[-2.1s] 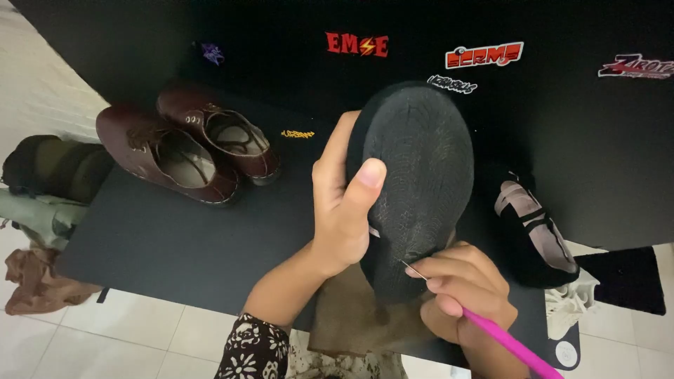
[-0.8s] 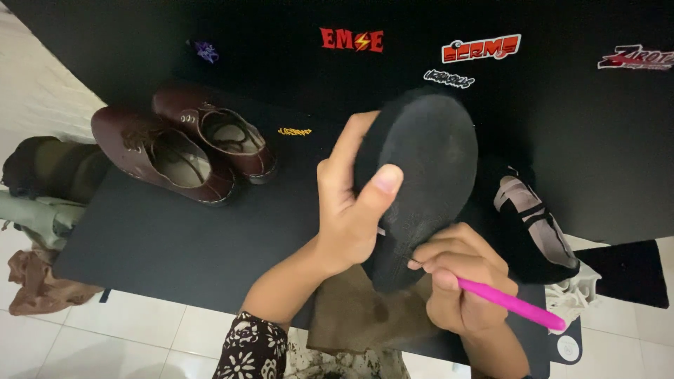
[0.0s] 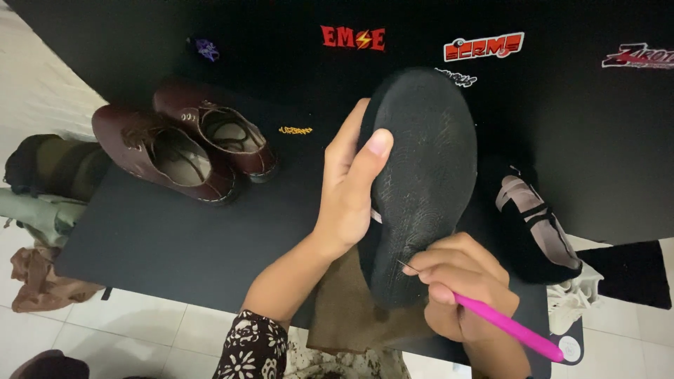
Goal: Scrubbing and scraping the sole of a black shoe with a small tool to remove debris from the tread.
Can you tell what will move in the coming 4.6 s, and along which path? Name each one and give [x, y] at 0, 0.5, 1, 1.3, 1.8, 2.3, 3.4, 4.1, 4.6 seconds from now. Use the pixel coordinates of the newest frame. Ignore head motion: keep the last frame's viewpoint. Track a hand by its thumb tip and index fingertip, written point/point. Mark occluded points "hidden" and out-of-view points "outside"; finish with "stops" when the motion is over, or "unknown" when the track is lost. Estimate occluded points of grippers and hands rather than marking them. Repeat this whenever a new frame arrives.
black shoe with treaded sole: [418, 181] [418, 182] [416, 180] [415, 178] [412, 176] [410, 175] [409, 176] [413, 180] [401, 177]
pink-handled metal pick: [482, 310] [468, 313] [482, 307] [470, 308] [468, 303] [471, 299] [459, 294] [430, 291] [457, 327]
left hand: [383, 133]/[401, 132] [389, 137]/[404, 129] [383, 128]/[401, 131] [380, 124]/[396, 132] [377, 125]/[386, 135] [374, 124]/[394, 127] [386, 131]/[403, 121] [403, 145]/[407, 121] [365, 124]/[384, 127]
right hand: [432, 286]/[426, 275] [423, 282]/[416, 274] [436, 284]/[428, 273] [425, 278]/[421, 271] [423, 279]/[416, 275] [427, 281]/[421, 282] [416, 279]/[411, 276] [397, 267]/[402, 271] [414, 317]/[407, 295]

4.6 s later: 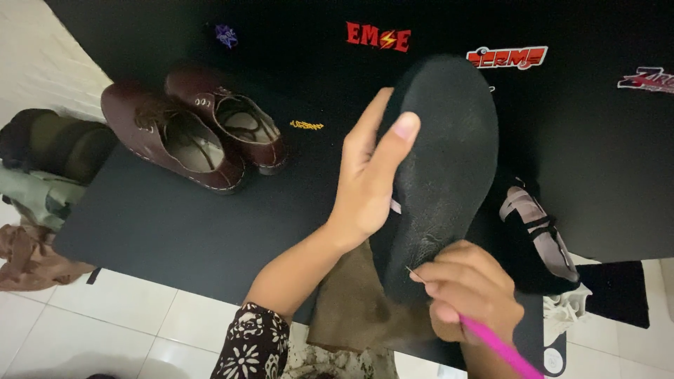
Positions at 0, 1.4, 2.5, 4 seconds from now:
black shoe with treaded sole: [438, 175] [411, 167] [408, 162] [388, 151]
pink-handled metal pick: [476, 328] [442, 350] [419, 343] [419, 332]
left hand: [409, 119]/[423, 124] [354, 99]/[391, 79] [348, 93]/[388, 77] [322, 93]/[357, 66]
right hand: [435, 316]/[423, 294] [411, 323]/[406, 304] [388, 303]/[389, 293] [399, 309]/[404, 291]

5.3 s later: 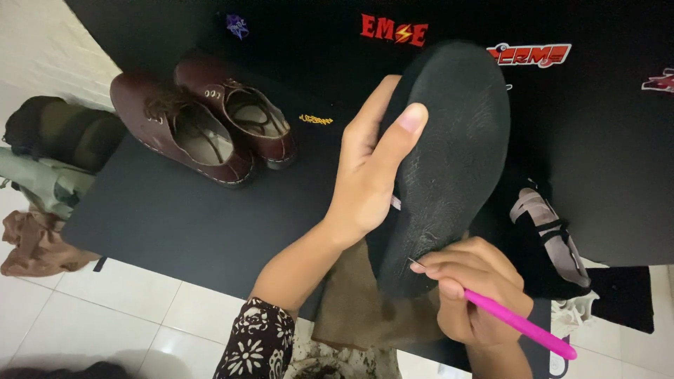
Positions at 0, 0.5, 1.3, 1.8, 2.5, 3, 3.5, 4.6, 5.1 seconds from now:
pink-handled metal pick: [492, 307] [502, 314] [482, 326] [505, 314] [486, 306] [514, 321] [500, 314] [509, 295] [499, 318]
left hand: [414, 110]/[433, 109] [413, 105]/[431, 111] [410, 107]/[431, 104] [406, 105]/[429, 106] [421, 110]/[440, 104] [397, 96]/[430, 72] [399, 102]/[427, 95] [400, 99]/[430, 74] [387, 96]/[418, 71]
right hand: [439, 280]/[428, 273] [447, 281]/[439, 278] [435, 292]/[424, 280] [455, 293]/[439, 286] [436, 280]/[426, 285] [462, 292]/[451, 281] [450, 276]/[440, 274] [459, 275]/[440, 279] [450, 285]/[437, 282]

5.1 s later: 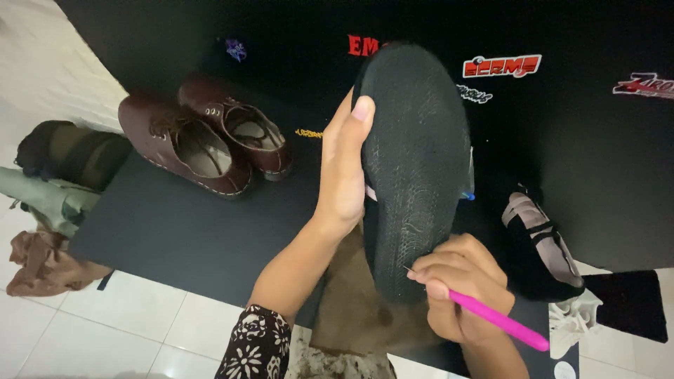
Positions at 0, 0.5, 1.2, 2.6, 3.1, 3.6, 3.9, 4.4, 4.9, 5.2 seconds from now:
pink-handled metal pick: [477, 307] [474, 301] [467, 303] [502, 315] [509, 307] [510, 306] [504, 305] [523, 305] [499, 306] [499, 283]
left hand: [363, 106]/[393, 84] [361, 103]/[391, 78] [374, 108]/[402, 98] [354, 118]/[385, 92] [372, 130]/[397, 119] [364, 126]/[390, 105] [364, 128]/[390, 109] [352, 121]/[379, 93] [356, 125]/[384, 107] [363, 130]/[387, 109]
right hand: [431, 278]/[421, 277] [428, 277]/[415, 275] [424, 274]/[412, 276] [464, 285]/[447, 276] [462, 283]/[440, 279] [464, 278]/[447, 273] [461, 274]/[446, 269] [477, 280]/[449, 277] [451, 276]/[440, 269] [455, 274]/[435, 274]

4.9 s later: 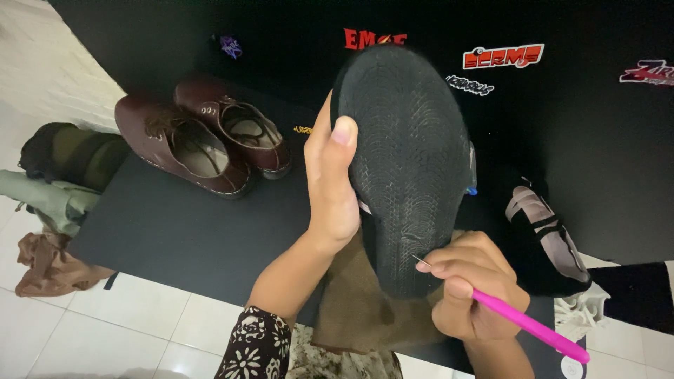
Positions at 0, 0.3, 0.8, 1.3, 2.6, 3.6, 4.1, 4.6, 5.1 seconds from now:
black shoe with treaded sole: [404, 167] [407, 168] [406, 172] [401, 172] [396, 176] [393, 177] [392, 173] [388, 170] [368, 160]
pink-handled metal pick: [500, 307] [500, 284] [549, 300] [513, 327] [502, 331] [492, 328] [513, 336] [493, 332] [469, 327]
left hand: [347, 123]/[377, 103] [354, 128]/[381, 105] [341, 120]/[374, 94] [330, 120]/[366, 100] [325, 133]/[359, 110] [319, 137]/[352, 108] [318, 138]/[351, 124] [311, 139]/[342, 111] [275, 136]/[320, 95]
right hand: [450, 276]/[439, 268] [455, 275]/[435, 274] [507, 286]/[474, 279] [485, 306]/[469, 289] [478, 310]/[451, 292] [467, 307]/[446, 288] [506, 331]/[479, 301] [483, 324]/[448, 292] [449, 298]/[443, 278]

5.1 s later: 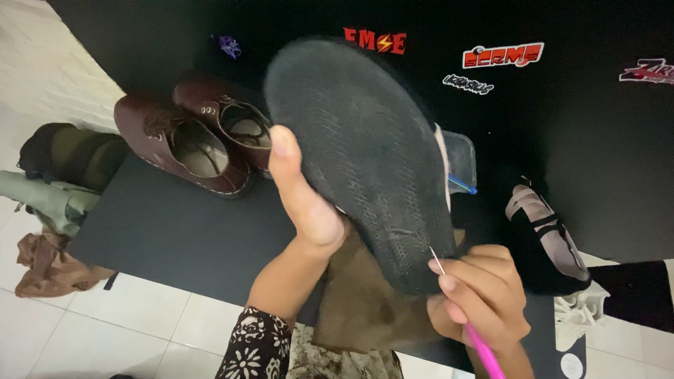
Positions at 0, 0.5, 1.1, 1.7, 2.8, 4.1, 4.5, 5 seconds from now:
black shoe with treaded sole: [369, 161] [404, 154] [474, 139] [490, 149] [494, 150] [489, 146] [484, 142] [477, 139]
pink-handled metal pick: [470, 328] [541, 318] [626, 304] [644, 307] [619, 265] [617, 266] [626, 267] [628, 265]
left hand: [276, 137]/[320, 96] [342, 128]/[308, 97] [485, 193]/[432, 96] [496, 223]/[443, 112] [496, 222]/[440, 100] [494, 214]/[443, 98] [489, 208]/[439, 103] [486, 205]/[432, 102]
right hand: [450, 300]/[444, 279] [529, 307]/[507, 280] [606, 294]/[555, 286] [605, 289]/[555, 283] [578, 262]/[539, 276] [572, 257]/[530, 267] [583, 259]/[541, 270] [582, 254]/[543, 265]

